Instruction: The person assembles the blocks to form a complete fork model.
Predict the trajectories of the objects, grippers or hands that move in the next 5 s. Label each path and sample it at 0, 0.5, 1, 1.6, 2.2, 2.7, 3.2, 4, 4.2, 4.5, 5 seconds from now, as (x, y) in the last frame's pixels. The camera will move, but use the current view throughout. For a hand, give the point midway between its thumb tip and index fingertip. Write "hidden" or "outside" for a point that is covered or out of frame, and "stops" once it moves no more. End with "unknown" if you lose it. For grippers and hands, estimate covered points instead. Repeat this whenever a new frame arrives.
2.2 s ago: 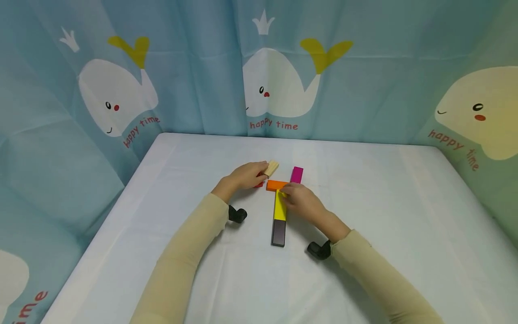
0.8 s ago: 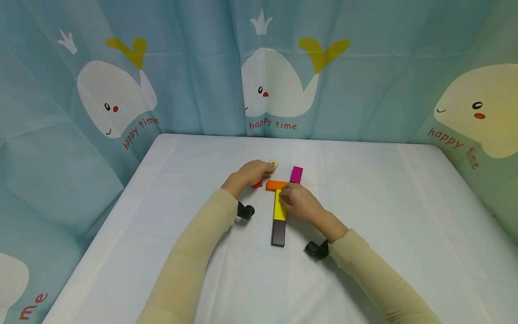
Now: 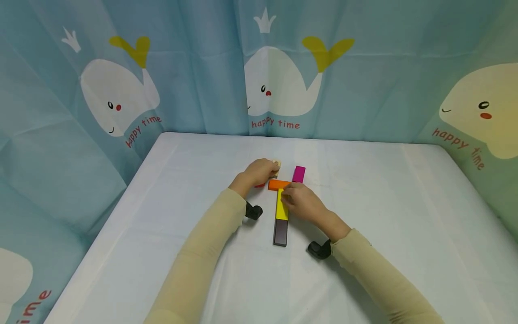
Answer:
natural wood block: (276, 167) (277, 168) (279, 169) (281, 169) (283, 170) stops
left hand: (284, 175) (284, 176) (288, 177) (289, 177) (292, 179) (295, 179) stops

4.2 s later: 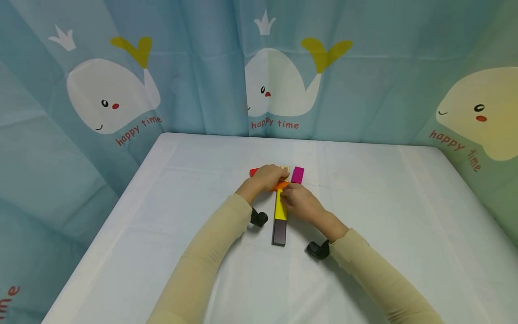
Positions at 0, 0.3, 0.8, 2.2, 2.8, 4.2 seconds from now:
left hand: (295, 180) (296, 180) (297, 180) (286, 172) (264, 175) (269, 179)

